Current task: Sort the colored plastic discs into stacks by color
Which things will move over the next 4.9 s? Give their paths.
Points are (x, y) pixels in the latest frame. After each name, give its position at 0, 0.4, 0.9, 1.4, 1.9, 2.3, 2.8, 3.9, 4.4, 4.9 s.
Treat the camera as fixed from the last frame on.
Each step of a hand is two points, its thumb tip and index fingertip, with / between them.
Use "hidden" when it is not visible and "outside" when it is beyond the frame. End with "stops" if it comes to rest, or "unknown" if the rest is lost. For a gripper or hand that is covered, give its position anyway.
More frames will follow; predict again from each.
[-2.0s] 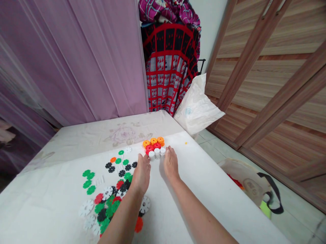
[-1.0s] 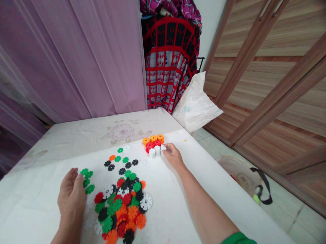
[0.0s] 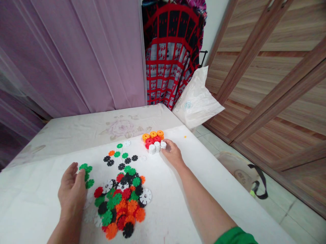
white plastic disc: (144, 158) (144, 158) (144, 158) (144, 158) (144, 158) (146, 159) (151, 162) (167, 148) (165, 151) (165, 150)
left hand: (83, 169)/(75, 163) (84, 169)/(75, 163) (84, 167)/(76, 163) (127, 170)/(129, 166) (116, 170)/(119, 167) (83, 170)/(86, 165) (80, 173)/(84, 167) (81, 173)/(84, 167) stops
right hand: (163, 149)/(162, 141) (163, 149)/(162, 141) (165, 148)/(164, 141) (171, 146)/(169, 140) (141, 163)/(142, 159) (144, 165)/(146, 160) (150, 164)/(150, 160) (169, 148)/(167, 148) (169, 153)/(165, 154) (169, 152)/(165, 152)

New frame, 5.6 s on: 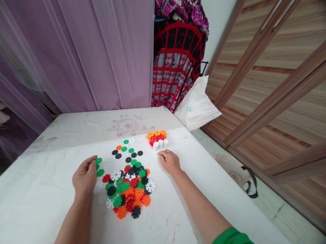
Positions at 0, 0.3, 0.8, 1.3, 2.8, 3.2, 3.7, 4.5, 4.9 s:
pile of mixed colored discs: (128, 190) (128, 190) (128, 190) (128, 190) (128, 190) (128, 190) (129, 191) (133, 181) (130, 182)
left hand: (94, 163)/(96, 158) (94, 162)/(96, 158) (94, 162)/(95, 158) (94, 162)/(96, 158) (89, 167)/(91, 162) (94, 182)/(98, 175) (117, 193)/(109, 178) (137, 192)/(127, 174) (112, 188)/(111, 178)
right hand: (162, 156)/(157, 156) (159, 152)/(157, 154) (158, 152)/(157, 154) (159, 151)/(157, 154) (166, 163)/(161, 163) (166, 171)/(160, 172) (166, 173)/(160, 173) (153, 189)/(151, 176) (154, 187)/(153, 179)

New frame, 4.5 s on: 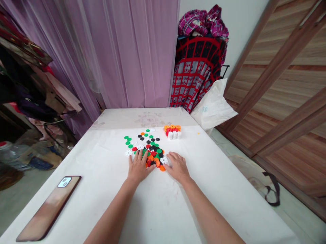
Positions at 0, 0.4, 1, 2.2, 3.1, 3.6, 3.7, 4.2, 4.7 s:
white plastic disc: (164, 161) (164, 161) (165, 159) (170, 149) (164, 143) (164, 143) (164, 143) (164, 143) hidden
pile of mixed colored discs: (152, 155) (150, 155) (147, 155) (149, 153) (143, 153) (143, 154) (143, 153) (140, 153) (144, 151)
left hand: (154, 164)/(148, 151) (137, 157)/(137, 152) (162, 174)/(158, 158) (140, 155)/(138, 149) (136, 152)/(138, 152) (136, 153)/(139, 152) (134, 154)/(138, 151) (130, 152)/(135, 150) (130, 152)/(136, 150)
right hand: (166, 165)/(165, 156) (167, 164)/(166, 159) (165, 162)/(164, 158) (172, 153)/(169, 150) (152, 157)/(149, 151) (156, 155)/(154, 157) (155, 152)/(154, 151) (149, 155)/(152, 150) (155, 152)/(157, 146)

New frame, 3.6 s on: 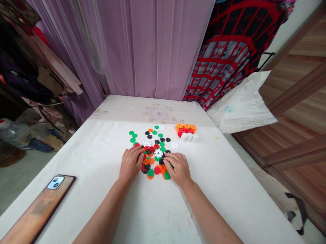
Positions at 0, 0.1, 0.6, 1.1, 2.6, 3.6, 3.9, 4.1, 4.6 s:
white plastic disc: (158, 154) (158, 154) (158, 154) (158, 153) (175, 144) (175, 145) hidden hidden hidden
left hand: (141, 154)/(144, 151) (139, 154)/(144, 151) (134, 152)/(140, 149) (135, 152)/(141, 149) (138, 153)/(142, 150) (131, 150)/(135, 146) (137, 151)/(139, 145) (145, 156)/(148, 154) (124, 144)/(130, 151)
right hand: (165, 160)/(162, 161) (164, 155)/(163, 153) (156, 157)/(159, 151) (163, 154)/(166, 147) (175, 146)/(177, 143) (174, 148)/(176, 145) (168, 146)/(165, 143) (155, 148)/(148, 146) (156, 148)/(150, 147)

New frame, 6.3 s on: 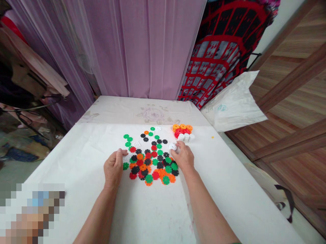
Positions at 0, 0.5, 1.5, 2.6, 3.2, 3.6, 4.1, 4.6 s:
white plastic disc: hidden hidden hidden hidden (125, 156) (124, 157) (148, 155) (169, 146)
left hand: (121, 151)/(126, 156) (121, 151)/(126, 155) (121, 151)/(125, 156) (121, 151)/(126, 156) (120, 155)/(119, 150) (126, 160)/(125, 154) (145, 152)/(142, 154) (140, 149)/(138, 148)
right hand: (173, 150)/(175, 144) (176, 144)/(175, 139) (177, 144)/(175, 141) (171, 150)/(170, 143) (174, 148)/(173, 144) (175, 149)/(173, 144) (173, 149)/(170, 148) (174, 146)/(172, 153)

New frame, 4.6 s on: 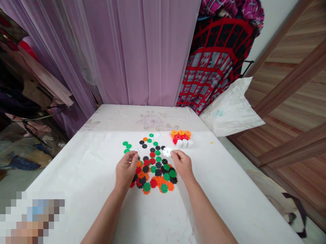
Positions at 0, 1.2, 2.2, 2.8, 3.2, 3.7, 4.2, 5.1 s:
white plastic disc: (157, 135) (157, 135) (157, 135) (158, 135) (158, 134) (157, 134) (161, 139) (176, 147)
left hand: (138, 155)/(137, 155) (121, 154)/(121, 151) (120, 153)/(121, 150) (119, 153)/(121, 150) (121, 152)/(123, 150) stops
right hand: (172, 152)/(171, 159) (172, 155)/(172, 149) (158, 155)/(157, 148) (153, 141)/(150, 136) (158, 138)/(155, 132) (156, 138)/(158, 129) (163, 141)/(159, 137) (175, 151)/(176, 141)

